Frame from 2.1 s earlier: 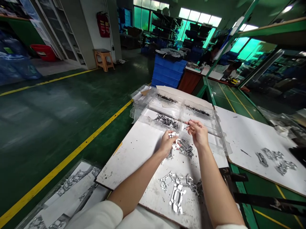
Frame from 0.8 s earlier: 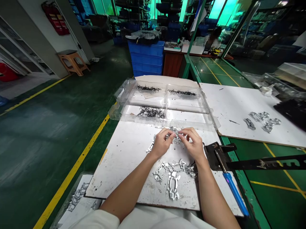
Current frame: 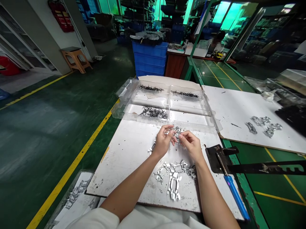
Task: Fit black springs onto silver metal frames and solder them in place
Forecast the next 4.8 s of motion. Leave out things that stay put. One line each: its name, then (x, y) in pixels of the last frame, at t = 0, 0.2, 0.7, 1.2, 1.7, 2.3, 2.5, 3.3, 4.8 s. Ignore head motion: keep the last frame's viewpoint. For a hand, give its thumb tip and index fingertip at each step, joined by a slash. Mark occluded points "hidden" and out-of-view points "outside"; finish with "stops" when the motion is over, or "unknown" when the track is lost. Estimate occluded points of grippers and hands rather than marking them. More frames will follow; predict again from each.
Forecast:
silver metal frame: (175, 134) (175, 132) (177, 133) (174, 134) (175, 134) (175, 133) (175, 134) (177, 135) (179, 138)
left hand: (175, 131)/(174, 128) (173, 130)/(172, 124) (178, 133)/(175, 127) (176, 132)/(173, 129) (176, 134)/(175, 130) (174, 130)/(171, 128) (174, 131)/(172, 129) (177, 133)/(176, 129) (182, 140)/(178, 136)
right hand: (179, 136)/(180, 138) (181, 134)/(180, 136) (182, 133)/(182, 135) (177, 136)/(179, 139) (176, 137)/(179, 140) (176, 138)/(180, 138) (175, 140)/(180, 143) (177, 140)/(183, 142) (180, 141)/(186, 145)

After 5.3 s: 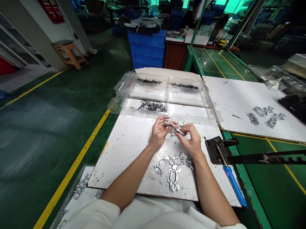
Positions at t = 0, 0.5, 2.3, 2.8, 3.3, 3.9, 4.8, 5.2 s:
silver metal frame: (191, 163) (191, 163) (194, 156) (183, 149) (182, 151) (180, 152) (179, 148) (180, 146)
small black spring: hidden hidden hidden hidden hidden hidden (170, 100) (187, 123)
left hand: (174, 128)/(168, 118) (177, 130)/(175, 127) (191, 162)/(192, 157) (188, 157)/(185, 150) unknown

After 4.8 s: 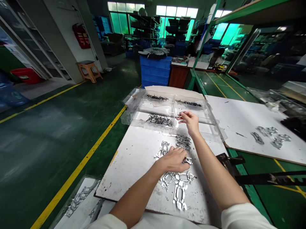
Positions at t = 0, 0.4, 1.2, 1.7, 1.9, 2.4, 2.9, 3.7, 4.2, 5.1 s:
silver metal frame: (187, 161) (187, 159) (184, 147) (184, 149) (184, 147) (180, 143) (182, 142) (184, 143) (185, 143) (186, 140)
small black spring: (178, 115) (194, 137) (198, 137) (194, 140) (195, 140) (186, 146) (194, 144) (198, 143) (195, 144) (192, 144)
left hand: (187, 165)/(185, 162) (190, 159)/(185, 160) (185, 141)/(181, 144) (185, 140)/(180, 143) (183, 138)/(179, 142) (179, 136)/(177, 139) (187, 146)/(180, 138) (186, 144)/(186, 138) (184, 140)/(181, 137) (186, 143)/(181, 142)
right hand: (180, 113)/(181, 114) (196, 137)/(194, 136) (196, 140)/(194, 143) (193, 143)/(190, 146) (194, 144)/(192, 146) (185, 152)/(183, 154) (194, 147)/(191, 147) (196, 146)/(196, 147) (194, 146)/(193, 147) (191, 145)/(196, 149)

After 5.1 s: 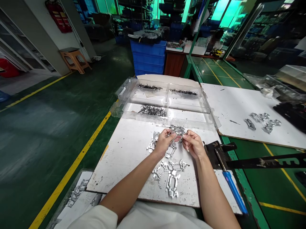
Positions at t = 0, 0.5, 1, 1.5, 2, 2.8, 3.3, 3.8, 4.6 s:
silver metal frame: (178, 130) (175, 134) (175, 133) (172, 134) (174, 132) (175, 134) (175, 136) (173, 133) (172, 133)
left hand: (178, 133)/(174, 133) (179, 134)/(173, 134) (181, 138)/(175, 135) (176, 133)/(169, 132) (174, 131)/(172, 127) (178, 135)/(176, 131) (179, 137)/(179, 133) (176, 133)/(175, 130) (175, 131)/(172, 129)
right hand: (183, 136)/(189, 139) (189, 132)/(193, 134) (183, 133)/(189, 137) (179, 137)/(179, 137) (178, 134)/(178, 135) (177, 137)/(181, 140) (178, 138)/(181, 141) (178, 138)/(178, 138) (174, 139)/(177, 139)

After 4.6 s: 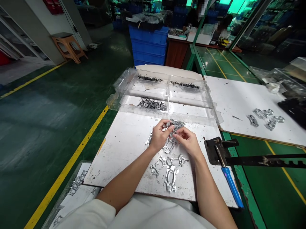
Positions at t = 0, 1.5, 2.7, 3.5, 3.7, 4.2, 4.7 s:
silver metal frame: (172, 128) (173, 130) (179, 132) stops
left hand: (175, 126)/(172, 123) (177, 130)/(175, 125) (178, 135)/(181, 129) (179, 136)/(182, 130) (179, 136)/(182, 129) (179, 135)/(182, 130) (180, 131)/(180, 123)
right hand: (174, 135)/(177, 135) (175, 136)/(179, 139) (180, 134)/(182, 133) (180, 136)/(184, 141) (179, 136)/(184, 140) (177, 136)/(184, 140) (183, 129)/(187, 136)

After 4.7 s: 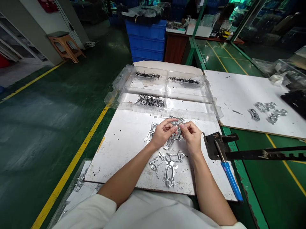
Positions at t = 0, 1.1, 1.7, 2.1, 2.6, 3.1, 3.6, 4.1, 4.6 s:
silver metal frame: (176, 128) (169, 125) (170, 125) (171, 129) (175, 122) hidden hidden hidden hidden
silver metal frame: (169, 143) (169, 143) (169, 143) (169, 143) (169, 143) (165, 142) (167, 133) (164, 128) (163, 125)
left hand: (178, 128)/(178, 119) (170, 121)/(174, 117) (172, 122)/(173, 118) (172, 122)/(172, 119) (173, 125)/(170, 121) (172, 144)/(166, 143) (171, 136)/(172, 129) (173, 132)/(169, 131) (175, 128)/(169, 125)
right hand: (181, 125)/(185, 132) (179, 128)/(180, 134) (178, 129)/(180, 136) (176, 132)/(179, 136) (185, 124)/(188, 127) (186, 122)/(190, 118) (163, 102)/(164, 102) (158, 102)/(155, 102) (164, 99)/(166, 99)

